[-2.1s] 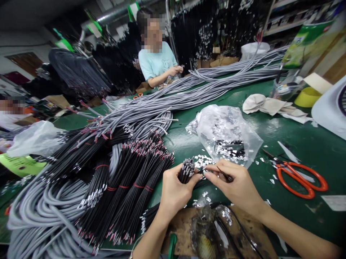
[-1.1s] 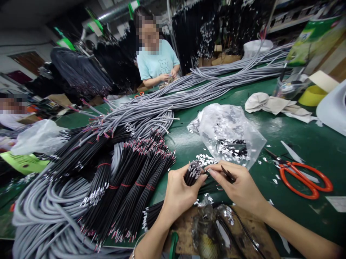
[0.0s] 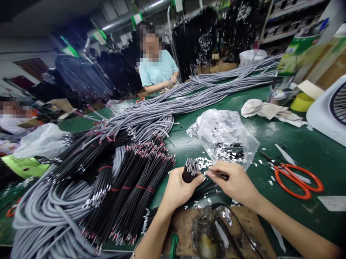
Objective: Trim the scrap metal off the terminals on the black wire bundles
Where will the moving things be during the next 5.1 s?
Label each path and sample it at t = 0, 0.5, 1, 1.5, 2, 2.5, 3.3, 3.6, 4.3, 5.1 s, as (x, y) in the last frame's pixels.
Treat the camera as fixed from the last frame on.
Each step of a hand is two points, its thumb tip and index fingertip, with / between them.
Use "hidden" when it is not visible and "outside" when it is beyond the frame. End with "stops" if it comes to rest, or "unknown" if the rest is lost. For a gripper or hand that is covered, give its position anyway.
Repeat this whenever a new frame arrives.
small dark snips: (221, 175) (223, 175) (223, 175) (221, 174) (227, 169) (218, 177) (225, 177) (226, 176) (226, 176) (222, 184)
left hand: (204, 177)/(201, 181) (206, 181)/(204, 184) (204, 179)/(199, 179) (206, 180)/(202, 184) (206, 179)/(204, 182) (200, 182)/(196, 185) (206, 182)/(202, 181) (207, 182)/(202, 181) (209, 184)/(202, 183) (207, 187)/(200, 191)
right hand: (209, 173)/(207, 177) (207, 174)/(205, 177) (208, 174)/(203, 176) (209, 174)/(205, 177) (213, 167)/(212, 169) (206, 174)/(202, 179) (209, 177)/(203, 177) (208, 177)/(203, 177) (209, 175)/(205, 179) (208, 183)/(203, 189)

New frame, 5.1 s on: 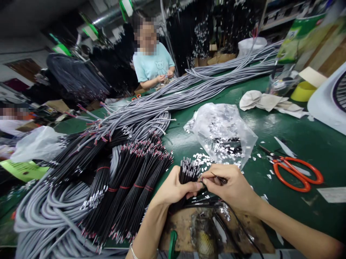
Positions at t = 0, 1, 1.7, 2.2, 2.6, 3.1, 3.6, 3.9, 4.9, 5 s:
black wire bundle with metal terminals: (188, 173) (184, 171) (184, 172) (185, 173) (189, 173) (187, 170) (185, 166) (190, 169) stops
small dark snips: (220, 179) (220, 178) (222, 178) (222, 171) (220, 173) (233, 157) (222, 163) (219, 171) (220, 173) (220, 173)
left hand: (205, 184)/(197, 187) (199, 172)/(193, 175) (201, 173)/(192, 178) (201, 175)/(193, 179) (206, 181)/(201, 182) (205, 177)/(200, 180) (197, 172)/(196, 176) (202, 177)/(199, 181) (204, 178)/(201, 174) (204, 178)/(201, 174)
right hand: (206, 180)/(201, 185) (205, 174)/(198, 174) (206, 174)/(198, 176) (207, 171)/(202, 169) (207, 173)/(206, 183) (220, 153)/(215, 150) (211, 164)/(210, 167) (204, 170)/(201, 172) (204, 172)/(201, 175) (204, 172)/(202, 176)

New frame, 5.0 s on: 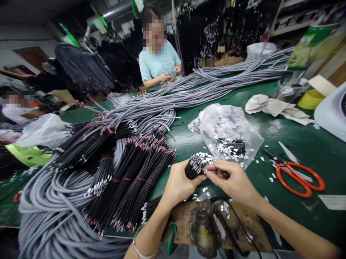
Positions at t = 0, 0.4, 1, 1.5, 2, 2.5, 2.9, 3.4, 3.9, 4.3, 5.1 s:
black wire bundle with metal terminals: (193, 168) (194, 167) (194, 168) (193, 168) (197, 177) (188, 163) (186, 164) (189, 168) (192, 168) (194, 169) (188, 164)
small dark snips: (222, 173) (223, 173) (221, 173) (222, 173) (218, 173) (217, 170) (219, 168) (220, 176) (223, 172) (223, 173) (213, 175)
left hand: (206, 176)/(203, 173) (206, 175)/(200, 175) (203, 177)/(201, 179) (204, 177)/(201, 175) (210, 189)/(208, 192) (201, 167)/(198, 169) (198, 165)/(194, 170) (200, 168)/(197, 168) (205, 171)/(200, 174) (207, 174)/(200, 176) (199, 172)/(194, 176)
right hand: (207, 170)/(204, 174) (209, 171)/(205, 173) (208, 170)/(206, 174) (207, 171)/(204, 175) (210, 171)/(207, 178) (211, 169)/(204, 165) (208, 166)/(204, 158) (207, 171)/(199, 166) (207, 170)/(205, 166) (210, 172)/(205, 173) (209, 175)/(203, 175)

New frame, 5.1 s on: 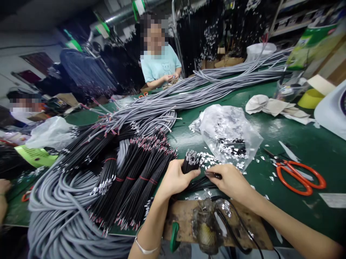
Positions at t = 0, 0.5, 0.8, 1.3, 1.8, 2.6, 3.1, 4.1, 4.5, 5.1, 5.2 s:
black wire bundle with metal terminals: (190, 163) (186, 162) (188, 163) (192, 166) (194, 167) (194, 167) (197, 172) (186, 162) (188, 165) stops
small dark snips: (214, 175) (217, 170) (218, 174) (222, 171) (224, 172) (223, 169) (225, 165) (220, 170) (219, 171) (223, 175) (224, 175)
left hand: (200, 171)/(195, 175) (200, 167)/(193, 170) (204, 170)/(196, 171) (207, 174)/(200, 178) (209, 176)/(204, 179) (209, 176)/(203, 177) (213, 184)/(208, 184) (198, 168)/(193, 169) (201, 170)/(195, 171) (203, 171)/(199, 179) (203, 171)/(200, 179)
right hand: (210, 174)/(204, 175) (207, 170)/(203, 157) (208, 170)/(200, 164) (207, 170)/(204, 165) (210, 170)/(205, 172) (211, 171)/(205, 171) (217, 161)/(213, 164) (208, 168)/(204, 159) (209, 169)/(203, 162) (210, 169)/(203, 166) (210, 169)/(203, 167)

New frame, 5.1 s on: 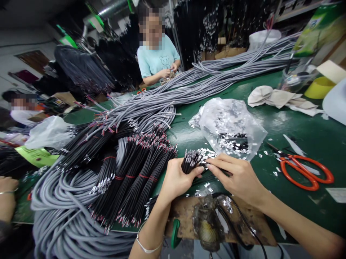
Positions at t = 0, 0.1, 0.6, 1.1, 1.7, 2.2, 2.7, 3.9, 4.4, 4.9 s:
black wire bundle with metal terminals: (190, 163) (189, 163) (193, 163) (195, 165) (192, 163) (187, 158) (186, 157) (194, 165) (193, 166) (189, 159)
small dark snips: (224, 171) (225, 171) (225, 168) (233, 157) (225, 165) (221, 169) (212, 169) (226, 167) (224, 169) (224, 164)
left hand: (203, 167)/(200, 175) (203, 167)/(201, 176) (208, 172)/(204, 171) (210, 174)/(208, 180) (208, 170)/(204, 175) (198, 159)/(195, 165) (198, 158)/(196, 165) (210, 173)/(206, 174) (213, 174)/(207, 181) (201, 159)/(201, 168)
right hand: (210, 165)/(204, 162) (211, 165)/(203, 164) (210, 165)/(207, 170) (216, 155)/(214, 158) (210, 167)/(206, 169) (214, 169)/(206, 166) (213, 171)/(204, 158) (209, 166)/(206, 169) (211, 166)/(206, 171) (212, 162)/(207, 156)

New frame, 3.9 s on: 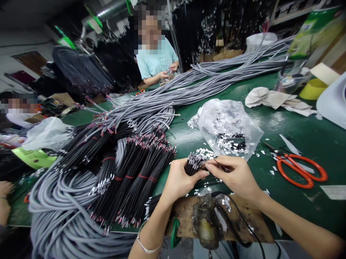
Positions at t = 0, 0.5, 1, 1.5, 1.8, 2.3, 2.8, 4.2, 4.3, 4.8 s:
black wire bundle with metal terminals: (193, 165) (192, 166) (188, 159) (184, 159) (185, 161) (186, 161) (186, 162) stops
small dark snips: (224, 167) (222, 169) (222, 164) (219, 164) (218, 167) (222, 169) (222, 169) (231, 158) (228, 161) (227, 165)
left hand: (209, 172)/(205, 173) (211, 173)/(206, 180) (199, 159)/(200, 168) (197, 160)/(193, 161) (200, 163)/(196, 165) (200, 164)/(196, 165) (202, 164)/(197, 165) (206, 165)/(204, 170) (204, 161)/(202, 164) (203, 161)/(200, 162)
right hand: (207, 165)/(204, 169) (209, 166)/(205, 170) (210, 162)/(205, 155) (207, 164)/(204, 154) (209, 165)/(202, 158) (211, 164)/(205, 157) (209, 165)/(202, 160) (217, 152)/(214, 153) (213, 156)/(210, 150) (212, 160)/(205, 156)

